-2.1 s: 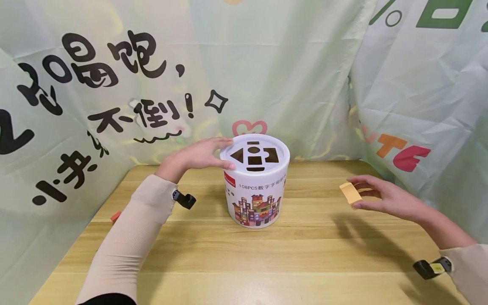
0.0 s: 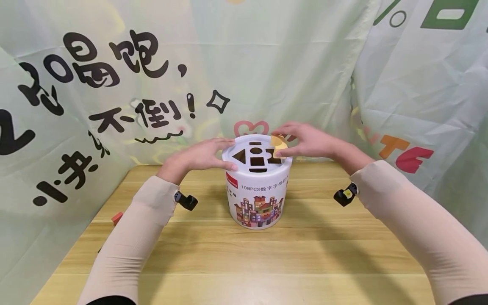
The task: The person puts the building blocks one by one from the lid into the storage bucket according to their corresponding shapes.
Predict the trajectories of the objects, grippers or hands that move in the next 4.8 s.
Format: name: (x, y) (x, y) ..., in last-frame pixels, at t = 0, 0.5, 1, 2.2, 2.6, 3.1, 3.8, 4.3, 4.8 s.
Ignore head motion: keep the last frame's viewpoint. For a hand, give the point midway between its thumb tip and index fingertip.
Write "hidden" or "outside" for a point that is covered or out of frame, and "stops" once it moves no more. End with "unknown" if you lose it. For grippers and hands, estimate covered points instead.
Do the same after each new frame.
right hand: (278, 144) (272, 152) (273, 154) (285, 153) stops

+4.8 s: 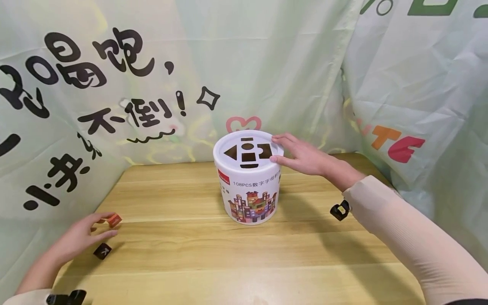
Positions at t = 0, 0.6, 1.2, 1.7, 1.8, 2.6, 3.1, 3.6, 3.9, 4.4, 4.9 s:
dark square letter block: (102, 252) (102, 252) (105, 249) (117, 233) (120, 228) (148, 193) (174, 174) (196, 155) (207, 146) (229, 134) (242, 128)
left hand: (118, 223) (110, 249) (110, 247) (123, 230) (126, 225) (156, 191) (181, 172) (204, 153) (216, 145) (236, 132) (249, 127)

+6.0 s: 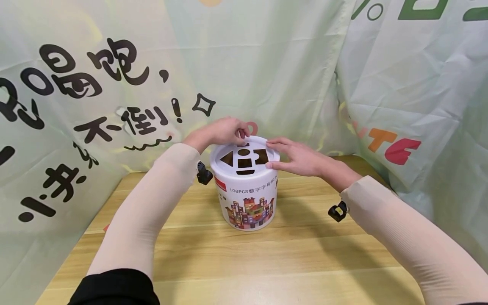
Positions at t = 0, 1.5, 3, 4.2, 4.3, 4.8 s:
small red block: (107, 228) hidden hidden (111, 228) (112, 228) (122, 217)
left hand: (250, 141) (195, 162) (126, 212) (119, 226) (119, 226) (129, 215)

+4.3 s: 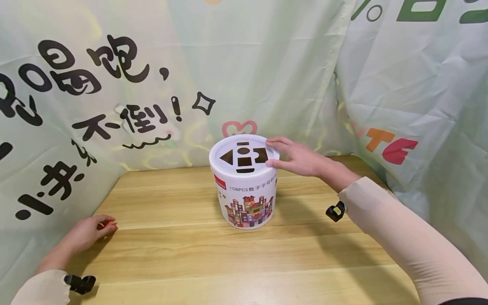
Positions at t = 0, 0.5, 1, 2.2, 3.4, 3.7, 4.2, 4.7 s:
small red block: (111, 226) (121, 216) (136, 197) (190, 153) (232, 133) (238, 132) (242, 137) (244, 142)
left hand: (117, 225) (128, 214) (144, 195) (198, 153) (241, 131) (246, 130) (249, 135) (249, 138)

